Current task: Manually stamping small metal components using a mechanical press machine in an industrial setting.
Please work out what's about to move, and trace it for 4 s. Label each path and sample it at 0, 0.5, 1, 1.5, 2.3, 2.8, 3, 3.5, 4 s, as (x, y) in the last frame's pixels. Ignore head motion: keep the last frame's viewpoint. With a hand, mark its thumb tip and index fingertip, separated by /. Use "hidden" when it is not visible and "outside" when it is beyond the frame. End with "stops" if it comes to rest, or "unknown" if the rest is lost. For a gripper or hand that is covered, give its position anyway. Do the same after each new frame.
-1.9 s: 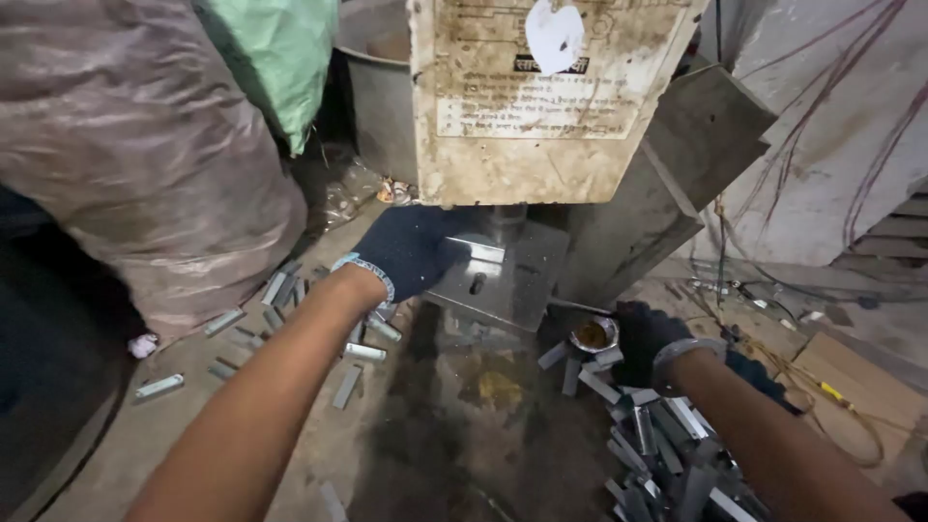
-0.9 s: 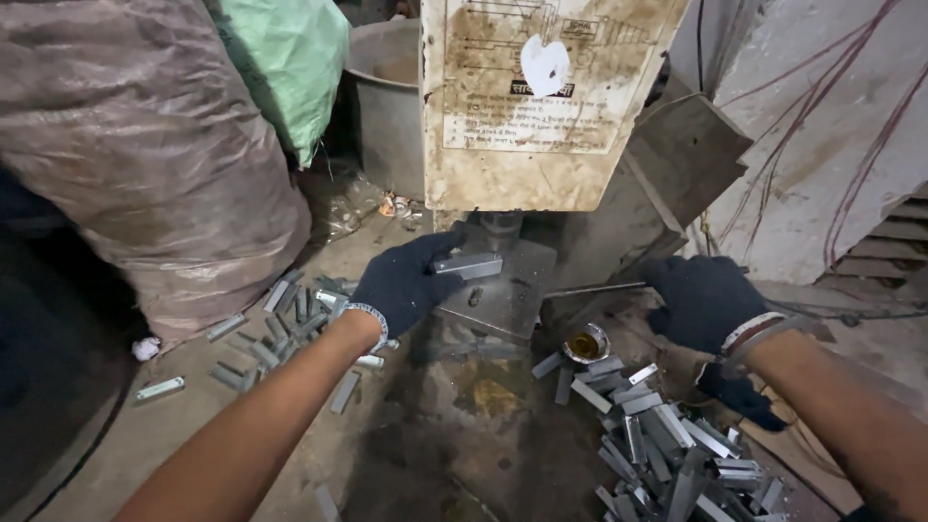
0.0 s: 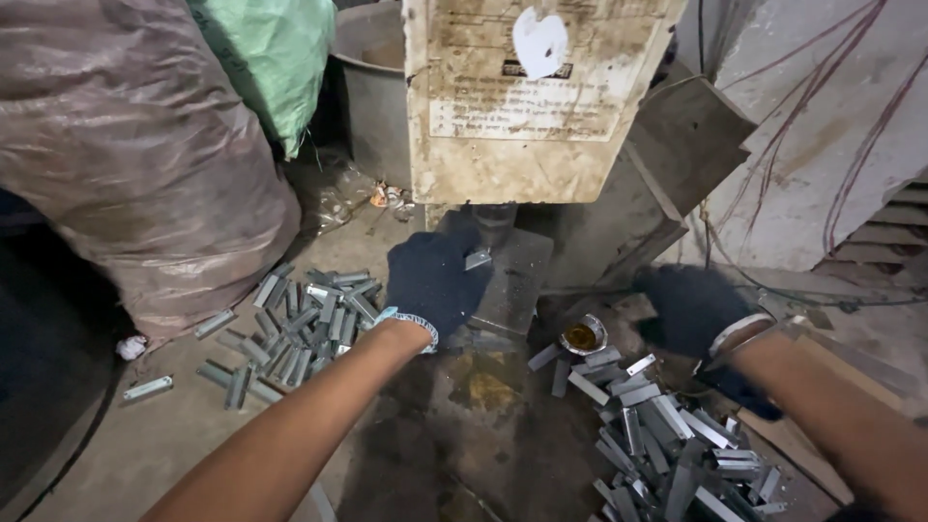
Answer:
metal press lever rod: (626, 289) (611, 302) (604, 305) (587, 315) (620, 280) (618, 279) (616, 281) (598, 306) (598, 298)
small silver metal channel: (474, 261) (474, 261) (465, 257) (469, 251) (473, 269) (476, 280) (478, 282) (471, 274) (469, 275)
left hand: (486, 267)/(476, 237) (485, 266)/(465, 229) (463, 267)/(465, 227) (470, 259)/(474, 232) (479, 281)/(463, 256) (468, 284)/(448, 287) (476, 291)/(462, 285) (474, 296)/(455, 273) (465, 295)/(454, 278)
right hand: (644, 327)/(644, 281) (623, 342)/(624, 299) (617, 352)/(627, 309) (596, 364)/(605, 319) (640, 303)/(628, 276) (634, 305)/(628, 273) (632, 308)/(623, 265) (615, 341)/(606, 301) (617, 338)/(616, 289)

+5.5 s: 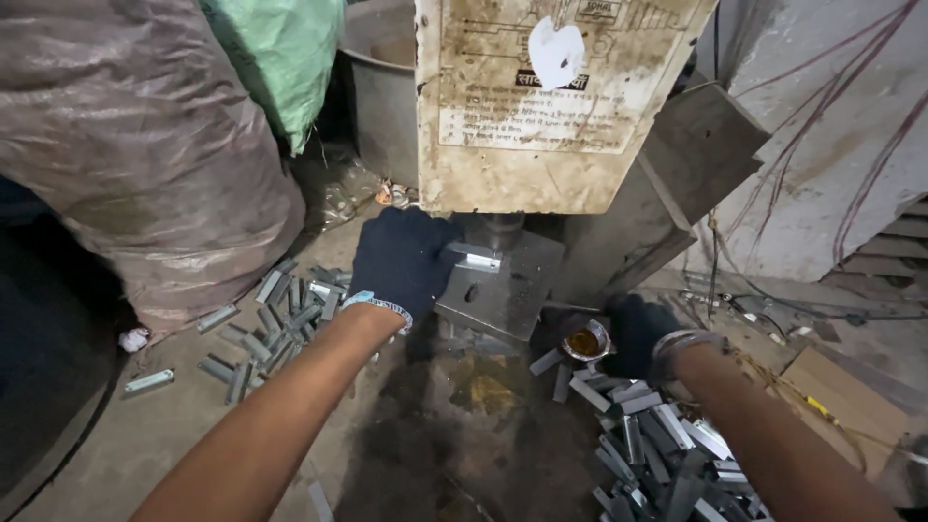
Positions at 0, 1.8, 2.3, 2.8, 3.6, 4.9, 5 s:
metal press lever rod: (597, 309) (656, 267) (656, 267) (656, 267) (656, 267) (588, 312) (585, 314)
small silver metal channel: (476, 258) (470, 252) hidden hidden (346, 223) stops
small silver metal channel: hidden hidden hidden hidden (451, 283) (467, 250) (469, 249)
left hand: (449, 253)/(451, 236) (460, 256)/(455, 237) (341, 361)/(348, 347) (319, 379)/(322, 351) (449, 286)/(447, 274) (450, 249)/(444, 226) (451, 248)/(451, 221)
right hand: (603, 367)/(607, 311) (594, 419)/(589, 410) unknown

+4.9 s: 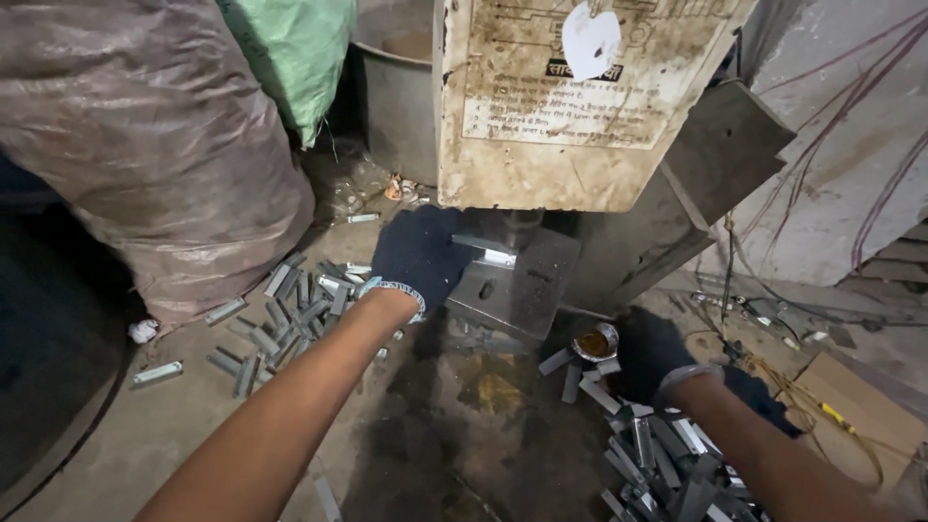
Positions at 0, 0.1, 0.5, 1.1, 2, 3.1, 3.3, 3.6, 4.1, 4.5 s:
metal press lever rod: (603, 316) (600, 318) (645, 293) (638, 285) (620, 311) (621, 302) (640, 282) (642, 285) (640, 282) (635, 293)
small silver metal channel: (486, 251) (488, 250) (492, 245) (502, 264) (493, 260) (485, 251) (483, 256) (486, 260) (458, 256) (496, 264)
left hand: (469, 250)/(463, 226) (470, 248)/(470, 221) (470, 245)/(480, 218) (492, 278)/(487, 261) (479, 266)/(476, 244) (477, 259)/(471, 231) (472, 269)/(467, 234) (470, 275)/(465, 226) (469, 254)/(456, 206) (508, 272)/(490, 223)
right hand: (603, 380)/(615, 318) (606, 378)/(615, 326) (647, 338)/(646, 295) (660, 320)/(652, 275) (635, 361)/(638, 310) (637, 338)/(625, 303) (667, 314)/(649, 274) (665, 317)/(656, 279) (660, 319)/(654, 277) (652, 320)/(644, 282)

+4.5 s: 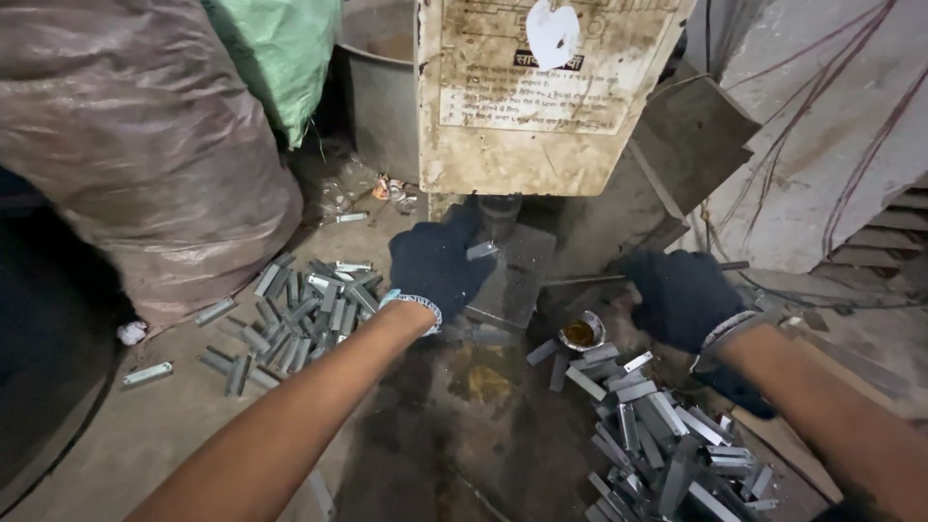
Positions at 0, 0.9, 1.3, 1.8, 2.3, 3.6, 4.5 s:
metal press lever rod: (615, 278) (591, 300) (581, 308) (621, 273) (621, 272) (600, 296) (602, 299)
small silver metal channel: (478, 252) (474, 235) (470, 233) (475, 252) (475, 267) (472, 241) (479, 242)
left hand: (490, 260)/(472, 213) (469, 250)/(467, 220) (467, 242)/(453, 216) (480, 268)/(464, 245) (480, 273)/(469, 248) (453, 244)/(451, 223) (458, 244)/(463, 222)
right hand: (631, 303)/(623, 267) (606, 348)/(605, 304) (595, 361)/(593, 309) (647, 303)/(628, 259) (643, 304)/(629, 257) (611, 350)/(617, 298) (621, 344)/(618, 296)

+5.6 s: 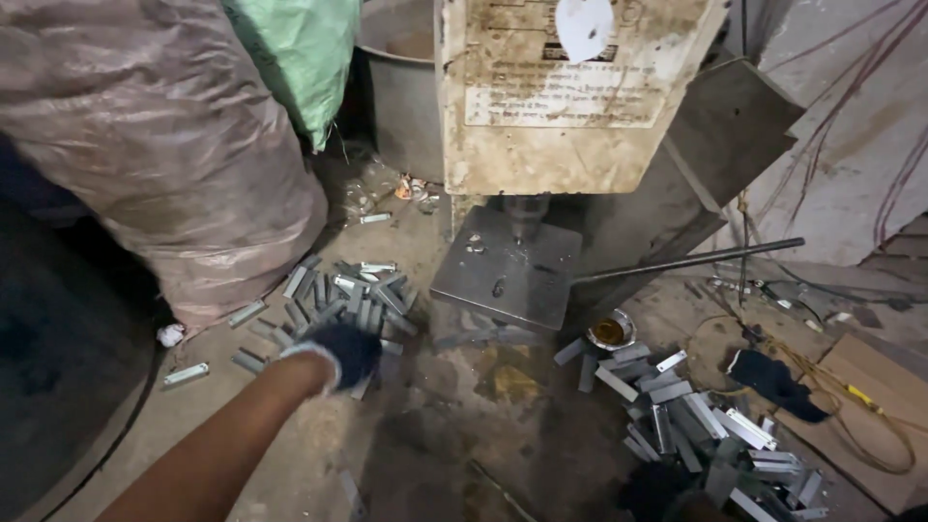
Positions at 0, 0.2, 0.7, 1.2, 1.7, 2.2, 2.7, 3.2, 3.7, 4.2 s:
metal press lever rod: (687, 261) (687, 261) (687, 261) (687, 261) (681, 257) (660, 272) (642, 293) (632, 299) (615, 307) (616, 309)
small silver metal channel: hidden hidden (522, 362) (478, 264) (517, 264) (515, 275) (514, 265) (496, 250) stops
left hand: (373, 312)/(372, 304) (346, 315)/(341, 308) (497, 387)/(508, 351) (468, 269)/(462, 259) (510, 268)/(504, 253) (517, 292)/(504, 279) (512, 283)/(498, 268) (478, 253)/(477, 231) (475, 243)/(482, 216) (477, 245)/(482, 224)
right hand: (560, 461)/(552, 448) (548, 438)/(543, 427) (541, 383)/(535, 378) (598, 318)/(580, 317) (632, 279)/(630, 272) (680, 314)/(656, 265) (663, 348)/(653, 292) (648, 354)/(651, 306) (629, 366)/(631, 310) (637, 366)/(621, 304)

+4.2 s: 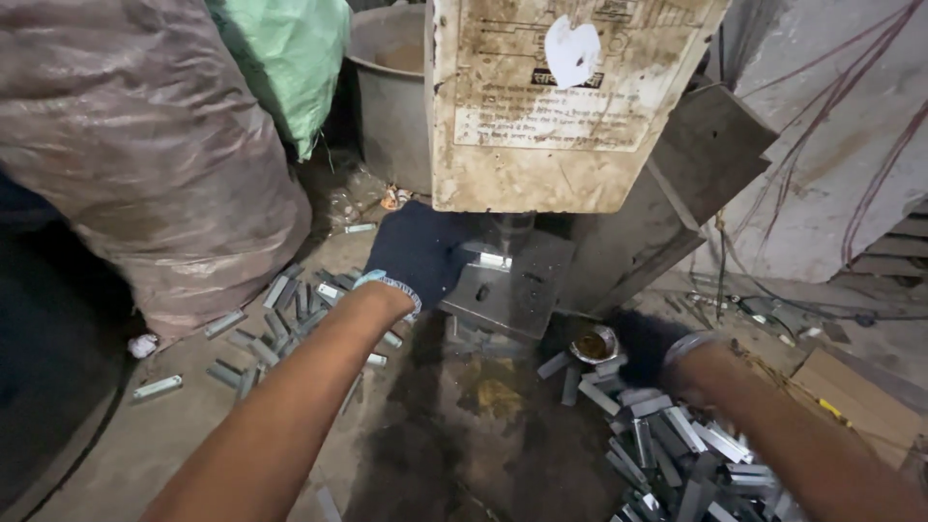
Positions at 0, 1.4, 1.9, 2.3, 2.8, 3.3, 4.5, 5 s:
metal press lever rod: (600, 319) (632, 299) (613, 312) (593, 319) (611, 310) (640, 286) (625, 306) (618, 312)
small silver metal channel: (486, 257) (496, 276) (487, 266) (490, 264) (487, 261) (483, 266) (497, 267) (490, 261)
left hand: (465, 256)/(471, 235) (485, 293)/(482, 268) (476, 269)/(485, 232) (484, 272)/(473, 254) (484, 276)/(481, 242) (474, 281)/(461, 234) (510, 274)/(490, 239) (495, 273)/(491, 243)
right hand: (621, 376)/(605, 315) (651, 349)/(635, 292) (632, 368)/(627, 322) (605, 375)/(607, 328) (642, 351)/(623, 307) (661, 320)/(641, 272) (647, 343)/(634, 296) (634, 359)/(638, 316)

